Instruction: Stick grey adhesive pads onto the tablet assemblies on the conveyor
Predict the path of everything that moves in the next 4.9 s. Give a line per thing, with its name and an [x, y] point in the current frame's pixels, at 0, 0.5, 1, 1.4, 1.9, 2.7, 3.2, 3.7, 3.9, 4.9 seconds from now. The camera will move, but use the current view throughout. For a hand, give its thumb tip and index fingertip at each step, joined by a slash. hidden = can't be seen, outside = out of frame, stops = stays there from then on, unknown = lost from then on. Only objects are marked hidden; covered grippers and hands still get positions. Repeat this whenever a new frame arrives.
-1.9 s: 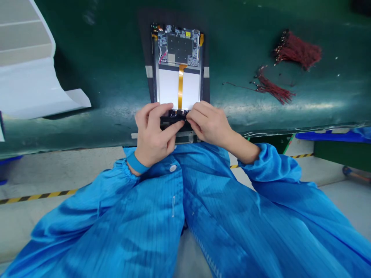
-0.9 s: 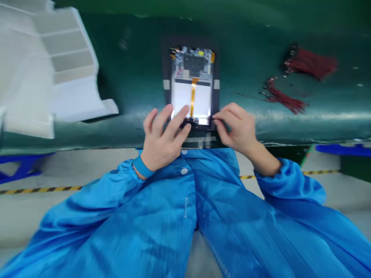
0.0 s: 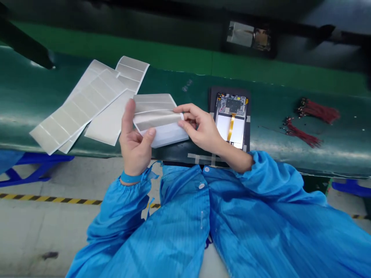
curled backing sheet of grey pads: [159, 120] [171, 130] [174, 133] [172, 136] [173, 136] [173, 135] [140, 103] stops
grey adhesive pad: hidden hidden hidden hidden hidden [184, 121] [224, 131] [225, 143] stops
left hand: [157, 129]/[132, 101] [163, 125]/[158, 128] [166, 126]/[159, 135] [170, 129]/[164, 127] [168, 125]/[164, 129] [170, 125]/[167, 127] [139, 102]/[134, 95] unknown
right hand: [179, 123]/[174, 112] [189, 122]/[186, 119] [197, 121]/[186, 123] [192, 122]/[186, 117] [194, 123]/[187, 127] [197, 120]/[190, 120] [231, 134]/[231, 135] [232, 145]/[234, 146] stops

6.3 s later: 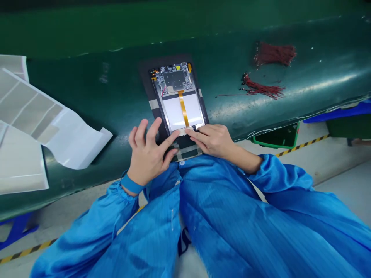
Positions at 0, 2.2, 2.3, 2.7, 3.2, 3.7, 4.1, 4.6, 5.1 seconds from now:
open tablet assembly on black tray: hidden hidden outside [169, 116] [163, 112] stops
thin red wire: [230, 96] [230, 96] [230, 96] [228, 93] [226, 90] [196, 131] [184, 137] [176, 143] [179, 142]
left hand: [176, 150]/[179, 131] [131, 85]/[135, 72] [130, 91]/[132, 81] [151, 121]/[138, 109] [158, 139]/[131, 120] [201, 128]/[194, 140] [182, 139]/[179, 140] [168, 158]/[169, 152] [172, 157]/[180, 147]

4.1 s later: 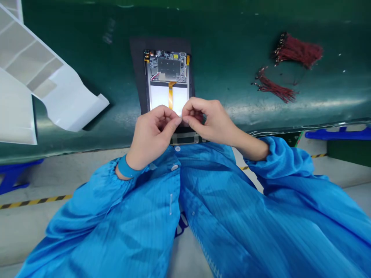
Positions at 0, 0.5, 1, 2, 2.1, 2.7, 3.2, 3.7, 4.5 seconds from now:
curled backing sheet of grey pads: [43, 73] [43, 73] [43, 73] [43, 73] [43, 73] [42, 71] [91, 108] [58, 131] [37, 131]
thin red wire: [181, 118] [173, 126] [177, 126] [179, 113] [180, 114] [186, 104] hidden hidden hidden
left hand: [180, 121]/[176, 122] [162, 139]/[164, 133] [167, 140]/[177, 131] [165, 138]/[178, 132] [166, 137]/[180, 133] [98, 125]/[55, 100] [71, 153]/[3, 123] [5, 138]/outside outside/[6, 133]
right hand: [186, 119]/[187, 123] [181, 129]/[182, 131] [180, 129]/[181, 131] [183, 112]/[179, 114] [185, 113]/[181, 114] [187, 103]/[185, 106] [81, 94]/[69, 77] [29, 127]/[38, 125] outside

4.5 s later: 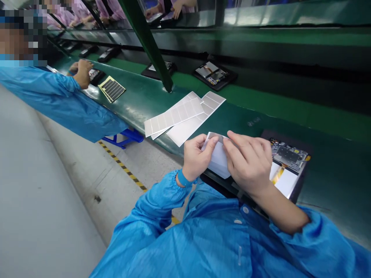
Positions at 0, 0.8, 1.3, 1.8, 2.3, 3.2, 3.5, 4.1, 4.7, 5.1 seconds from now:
curled backing sheet of grey pads: [217, 152] [218, 127] stops
grey adhesive pad: [218, 138] [276, 188] [264, 185] [263, 185] [261, 184] [265, 187] [262, 188] [261, 185] stops
right hand: [228, 147]/[223, 142] [282, 189]/[282, 193] [271, 189]/[270, 192] [270, 190]/[270, 193] [270, 189]/[269, 192] [275, 190]/[273, 194] [271, 191]/[270, 194] [269, 189]/[266, 188] stops

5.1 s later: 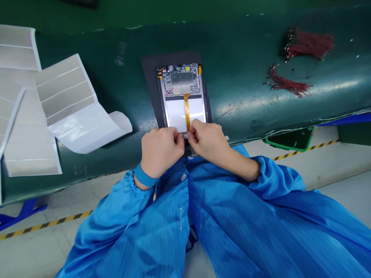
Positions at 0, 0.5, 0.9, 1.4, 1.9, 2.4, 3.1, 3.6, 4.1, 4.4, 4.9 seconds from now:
curled backing sheet of grey pads: [72, 106] [72, 106] [72, 106] [72, 106] [72, 106] [72, 106] [72, 106] [72, 106] [72, 106] [82, 127] [74, 135]
left hand: [178, 137]/[174, 145] [175, 136]/[168, 146] [170, 146]/[184, 134] [171, 144]/[179, 134] [179, 155]/[183, 136] [178, 155]/[184, 137] [169, 153]/[160, 128] [170, 155]/[173, 139] [140, 139]/[111, 109] [123, 157]/[108, 135] [169, 133]/[154, 109]
right hand: [191, 133]/[191, 133] [193, 132]/[193, 129] [197, 139]/[185, 135] [201, 136]/[188, 133] [203, 140]/[188, 134] [206, 137]/[192, 134] [226, 137]/[218, 128] [208, 142]/[199, 134] [218, 130]/[220, 111] [225, 127]/[224, 112] [210, 113]/[210, 94]

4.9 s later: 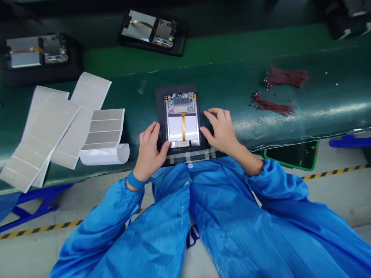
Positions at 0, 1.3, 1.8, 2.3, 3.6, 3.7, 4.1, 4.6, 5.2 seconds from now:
open tablet assembly on black tray: [181, 120] [258, 26] [273, 24] stops
open tablet assembly on black tray: [151, 31] [151, 31] [151, 31] [151, 31] [186, 26] [187, 26] [193, 56] [196, 116] [196, 116]
curled backing sheet of grey pads: [104, 137] hidden [97, 154] [81, 142] stops
right hand: [202, 127]/[203, 113] [271, 6]/outside outside/[224, 1] [120, 125]/[111, 112] [214, 23]/[215, 24] [212, 20]/[213, 22] [220, 46]/[223, 41] [260, 56]/[249, 56] [243, 98]/[236, 101]

